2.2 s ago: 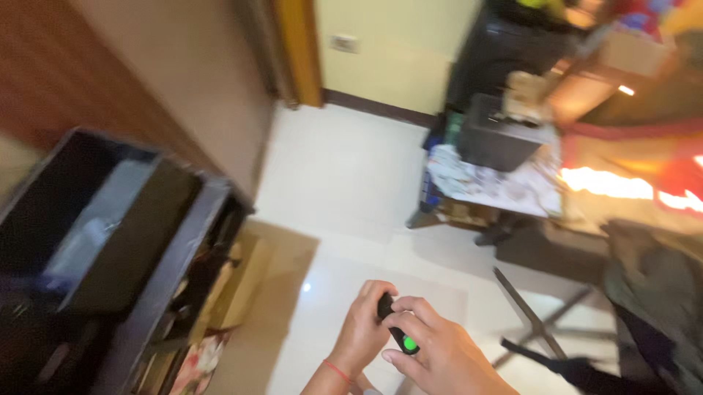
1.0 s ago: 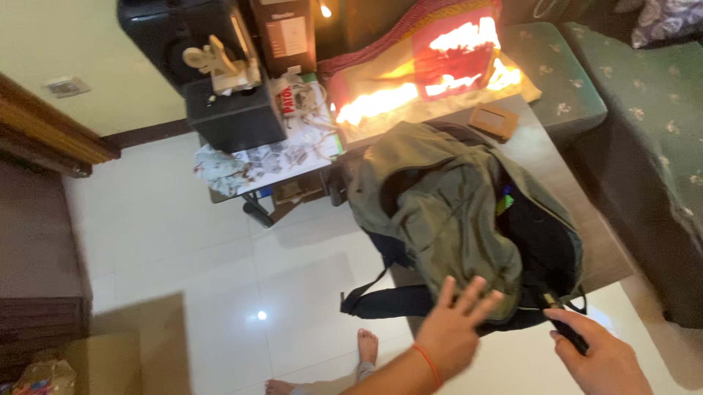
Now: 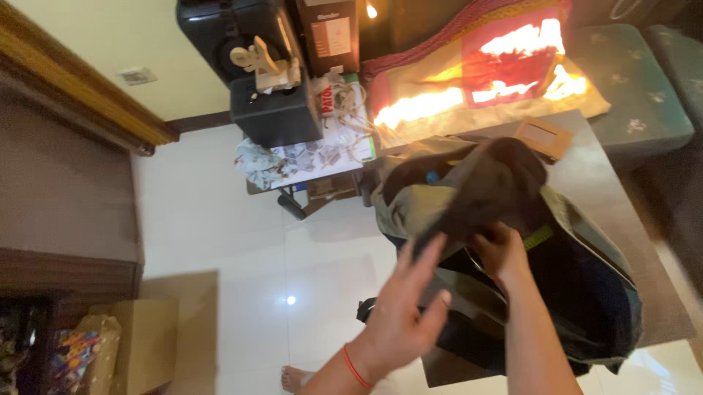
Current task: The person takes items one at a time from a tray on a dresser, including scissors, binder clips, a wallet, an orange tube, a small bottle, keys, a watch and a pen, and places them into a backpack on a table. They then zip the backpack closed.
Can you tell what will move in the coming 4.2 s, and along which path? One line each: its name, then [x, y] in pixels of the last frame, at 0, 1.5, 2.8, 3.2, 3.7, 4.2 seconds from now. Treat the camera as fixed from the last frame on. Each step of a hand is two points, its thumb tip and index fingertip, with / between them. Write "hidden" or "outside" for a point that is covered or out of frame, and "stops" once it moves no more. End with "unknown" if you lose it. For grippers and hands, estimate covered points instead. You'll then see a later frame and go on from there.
olive green backpack: [500, 252] [374, 208] stops
left hand: [444, 297]/[439, 237] [161, 327]/[99, 302] outside outside outside outside
right hand: [470, 236]/[470, 221] [170, 315]/[142, 278] outside outside outside outside

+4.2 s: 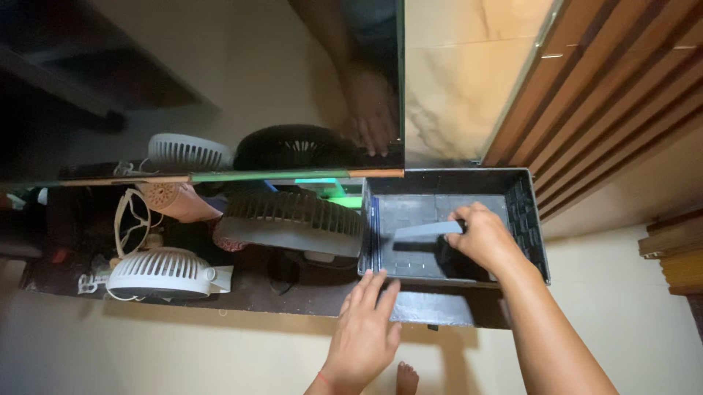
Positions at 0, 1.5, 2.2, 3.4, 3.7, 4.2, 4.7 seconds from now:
smartwatch with gray strap: [437, 229] outside hidden hidden hidden hidden hidden
left hand: [395, 325]/[393, 283] outside outside unknown
right hand: [449, 236]/[455, 218] outside unknown

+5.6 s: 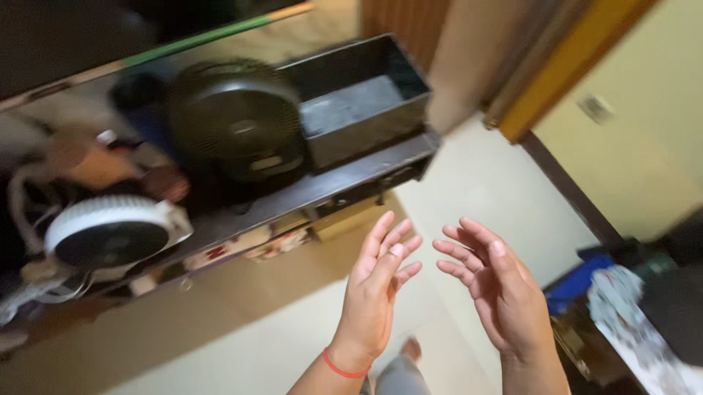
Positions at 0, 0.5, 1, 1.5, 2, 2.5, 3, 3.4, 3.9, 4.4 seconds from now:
pair of dark blue pencils: hidden hidden hidden hidden hidden [351, 91] [413, 118] [467, 177] outside outside
left hand: [393, 248]/[392, 216] [313, 201]/[317, 183] [318, 165]/[317, 151] [326, 163]/[325, 155] [331, 168]/[331, 162] [340, 155]/[334, 149] [381, 160]/[393, 165] [430, 217]/[447, 228] outside outside
right hand: [498, 245]/[462, 224] [367, 153]/[361, 144] [353, 132]/[351, 127] [342, 127]/[342, 125] [342, 129]/[343, 127] [352, 92]/[351, 95] [421, 119]/[411, 115] [491, 139]/[486, 127] outside unknown

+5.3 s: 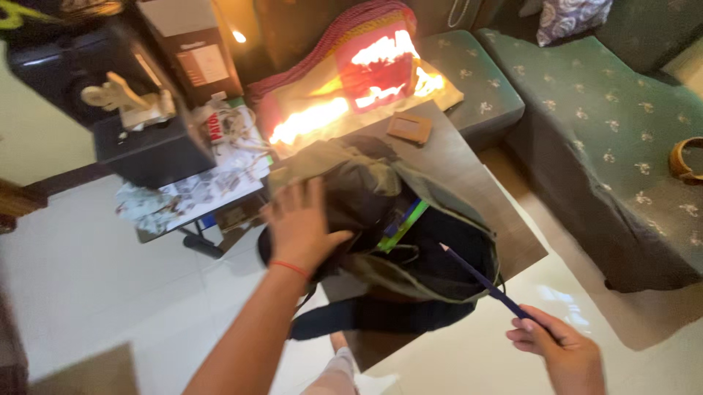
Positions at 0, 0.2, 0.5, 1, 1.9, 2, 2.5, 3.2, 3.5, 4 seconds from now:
olive green backpack: [379, 225] [387, 229] [392, 223] [377, 206] [374, 236] [370, 240] [369, 240] [364, 243] [365, 241] [362, 236]
pair of dark blue pencils: [494, 292] [466, 272] [417, 224] hidden hidden hidden hidden hidden hidden hidden
left hand: [346, 241]/[316, 186] [337, 214]/[329, 195] [372, 165]/[378, 150] [426, 202]/[419, 177] [455, 274]/[453, 256] [441, 239]/[432, 218] [391, 161]/[393, 153] [395, 164]/[400, 155] [397, 164]/[399, 167] [394, 152]/[398, 156]
right hand: [525, 321]/[519, 309] [496, 300]/[489, 292] [436, 238]/[431, 229] [401, 199]/[400, 190] [414, 162]/[403, 151] [415, 162]/[410, 156] [410, 162]/[406, 156] [406, 165]/[408, 161] [408, 170]/[410, 166] [424, 159]/[419, 154]

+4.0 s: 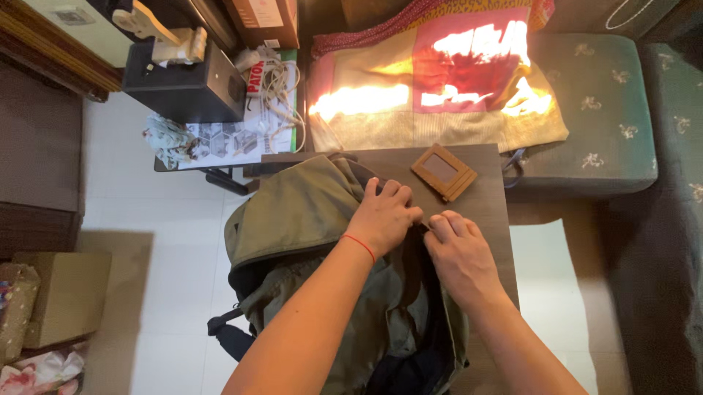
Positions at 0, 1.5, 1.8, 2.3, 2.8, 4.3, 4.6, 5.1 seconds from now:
olive green backpack: [344, 280] [339, 282] [341, 286] [345, 285] [351, 284] [331, 288] [307, 316] [311, 326]
brown leather wallet: [443, 172] [443, 172] [443, 172] [443, 172] [443, 172] [518, 239] outside hidden
left hand: [408, 220]/[412, 223] [409, 217]/[417, 218] [416, 238]/[431, 233] [470, 346]/[473, 347] outside/[414, 362] outside outside outside
right hand: [434, 249]/[431, 241] [445, 325]/[441, 310] outside outside/[477, 392] outside [524, 257]/[532, 241] outside/[435, 375] [331, 324]/[345, 300]

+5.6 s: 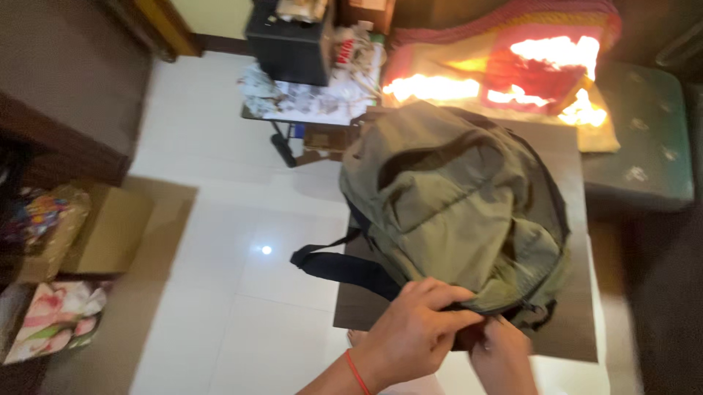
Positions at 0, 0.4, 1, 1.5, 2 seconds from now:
olive green backpack: [453, 214] [448, 223] [455, 223] [477, 210] [479, 224]
left hand: [453, 332]/[476, 322] [465, 342]/[466, 339] [546, 334]/[539, 345] [521, 306]/[507, 306] [425, 284]/[422, 285]
right hand: [460, 320]/[470, 294] [524, 327]/[530, 316] [556, 348]/[558, 337] [595, 283]/[578, 277] [552, 301]/[535, 272]

